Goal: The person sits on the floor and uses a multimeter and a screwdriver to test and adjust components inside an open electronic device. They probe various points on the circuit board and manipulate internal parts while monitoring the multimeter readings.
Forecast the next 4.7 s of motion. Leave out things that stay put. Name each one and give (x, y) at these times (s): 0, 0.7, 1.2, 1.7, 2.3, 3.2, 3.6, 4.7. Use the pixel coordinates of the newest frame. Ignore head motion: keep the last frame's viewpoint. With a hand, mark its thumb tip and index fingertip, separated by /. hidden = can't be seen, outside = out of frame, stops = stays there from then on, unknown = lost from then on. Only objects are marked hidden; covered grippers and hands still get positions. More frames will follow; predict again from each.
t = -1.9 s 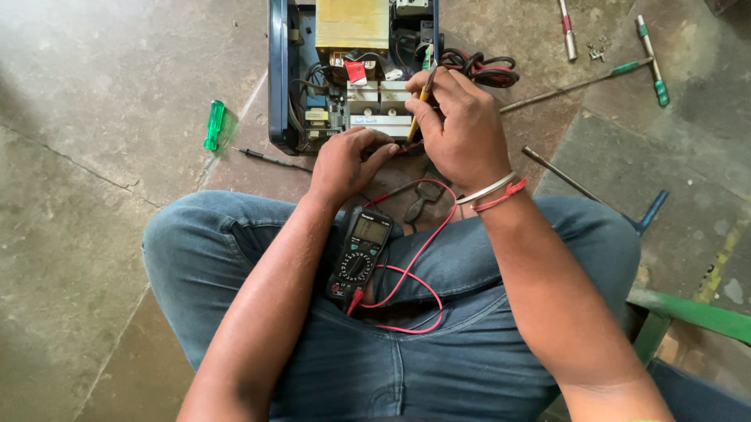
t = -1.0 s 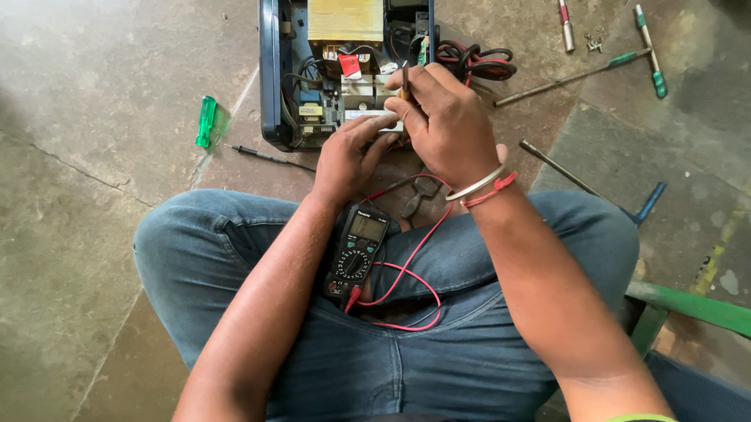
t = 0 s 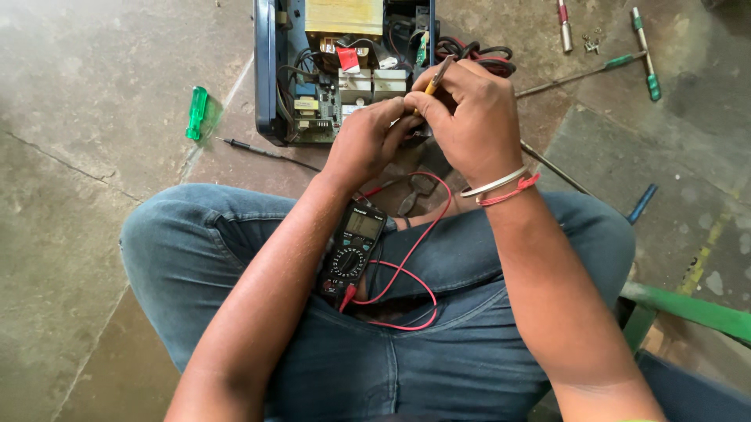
yellow-handled screwdriver: (428, 90) (420, 91) (416, 88) (415, 87) (412, 86) (411, 86) (411, 76) hidden
left hand: (412, 124)/(416, 111) (405, 122)/(405, 113) (402, 122)/(407, 113) (398, 121)/(401, 116) (399, 120)/(405, 110) (405, 124)/(407, 110) (400, 117)/(404, 97) (416, 99)/(406, 89)
right hand: (411, 97)/(421, 89) (404, 93)/(410, 78) (396, 92)/(407, 77) (396, 91)/(408, 77) (392, 90)/(405, 74) (399, 90)/(404, 71) (396, 86)/(406, 72) (426, 76)/(426, 85)

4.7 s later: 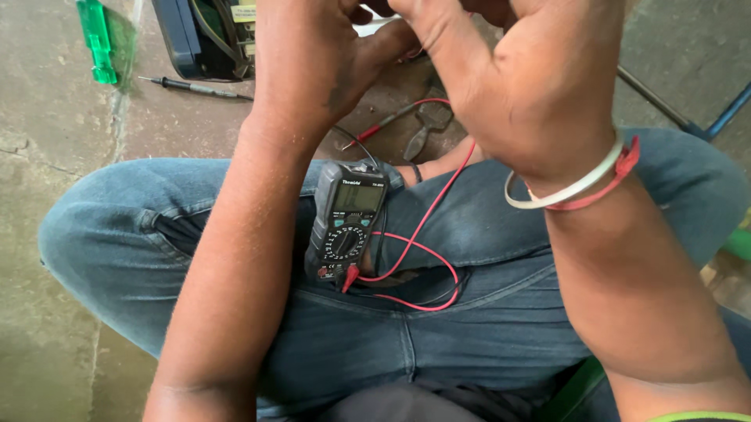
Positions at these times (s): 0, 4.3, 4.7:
left hand: (420, 20)/(401, 2) (391, 112)/(376, 59) (375, 108)/(371, 55)

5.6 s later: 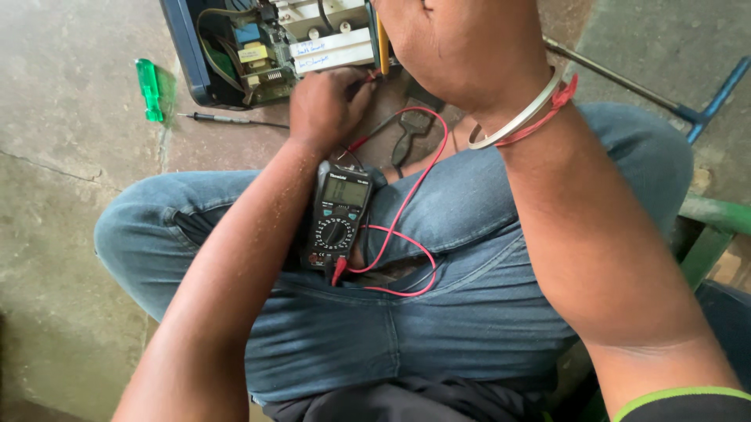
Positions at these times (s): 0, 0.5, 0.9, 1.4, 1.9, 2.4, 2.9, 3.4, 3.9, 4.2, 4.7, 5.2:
yellow-handled screwdriver: hidden hidden hidden (287, 81) (180, 78) (191, 88) (190, 74) (208, 62) (165, 66) (167, 61) (180, 50) (141, 65)
left hand: (369, 87)/(365, 80) (377, 87)/(371, 86) (374, 98)/(371, 82) (217, 100)/(210, 72) (257, 78)/(244, 62) (254, 79)/(247, 67) (251, 70)/(242, 59) (260, 65)/(249, 67) (247, 56)/(242, 55) (236, 54)/(231, 50) (235, 47)/(223, 45) (231, 44)/(217, 47)

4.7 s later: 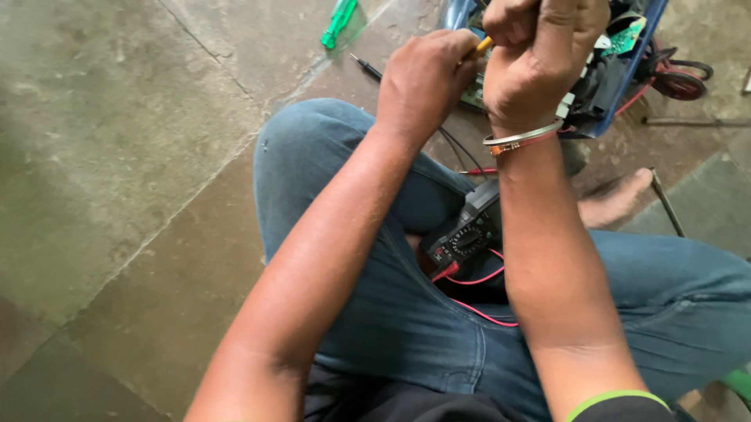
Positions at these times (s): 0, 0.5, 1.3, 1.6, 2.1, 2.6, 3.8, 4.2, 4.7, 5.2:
yellow-handled screwdriver: (485, 45) (475, 39) (492, 57) (499, 64) (498, 55) (502, 58) (504, 34) (528, 51) (511, 54) (505, 55)
left hand: (478, 60)/(469, 51) (476, 55)/(461, 48) (487, 73)/(474, 46) (487, 70)/(474, 61) (491, 68)/(483, 52) (481, 63)/(484, 47) (478, 75)/(468, 61) (476, 83)/(478, 66) (467, 82)/(458, 70) (468, 80)/(467, 67)
right hand: outside/(533, 26) outside/(518, 20) (498, 28)/(504, 29) (505, 28)/(511, 27) (498, 19)/(516, 21) (504, 24)/(513, 14) (488, 44)/(509, 36) (499, 56)/(514, 47) (485, 61)/(502, 50) (480, 62)/(498, 50)

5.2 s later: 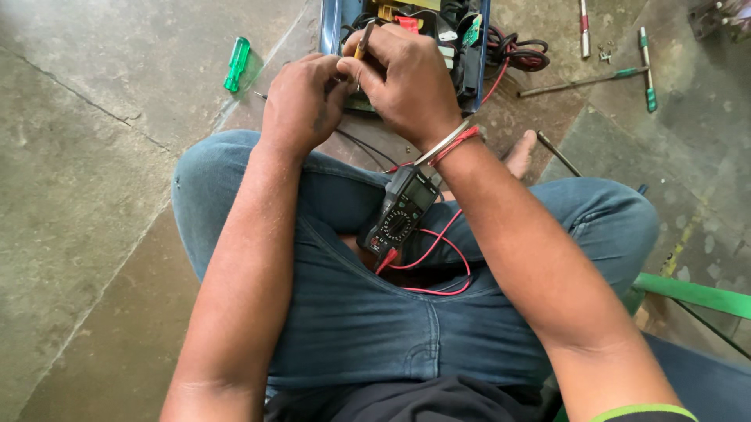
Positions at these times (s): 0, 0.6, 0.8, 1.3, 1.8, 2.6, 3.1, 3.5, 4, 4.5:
yellow-handled screwdriver: (359, 53) (361, 52) (361, 53) (367, 59) (378, 68) (416, 116) (427, 116) (497, 105) (545, 78) (572, 71)
open blue electronic device: (408, 23) (408, 23) (408, 23) (408, 23) (408, 23) (419, 32) (426, 26) (454, 27) (464, 26) (491, 24)
left hand: (350, 84)/(346, 74) (350, 83)/(348, 73) (351, 82)/(349, 72) (352, 87)/(350, 73) (363, 92)/(346, 82) (322, 121)/(315, 123) (319, 119)/(311, 120) (332, 119)/(311, 122) (325, 118)/(309, 123) (353, 142)/(320, 140)
right hand: (341, 62)/(353, 50) (341, 60)/(353, 47) (342, 61)/(352, 48) (349, 67)/(359, 55) (361, 81)/(367, 65) (423, 122)/(419, 114) (430, 124)/(424, 111) (496, 110)/(494, 97) (547, 83)/(545, 69) (575, 71)/(576, 58)

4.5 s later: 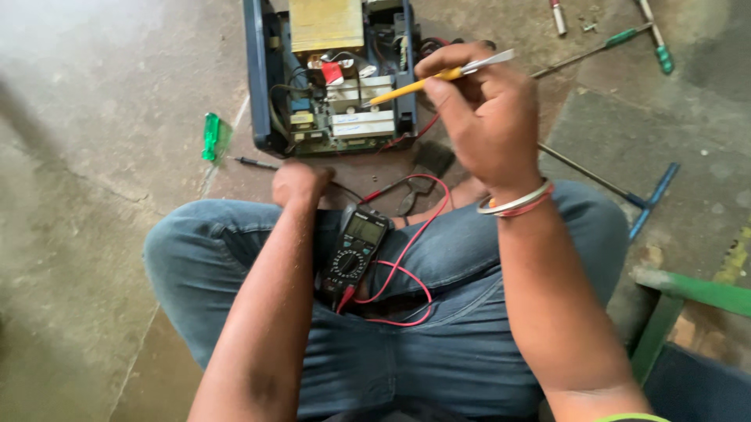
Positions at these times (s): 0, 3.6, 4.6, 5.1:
yellow-handled screwdriver: (429, 81) (451, 142) (443, 134) (436, 131)
open blue electronic device: (332, 67) (305, 115) (277, 86) (277, 85)
left hand: (331, 170)/(305, 174) (312, 122)/(314, 113) stops
right hand: (434, 80)/(427, 69) (393, 142)/(404, 135) (390, 141)/(396, 137) (386, 138)/(389, 129)

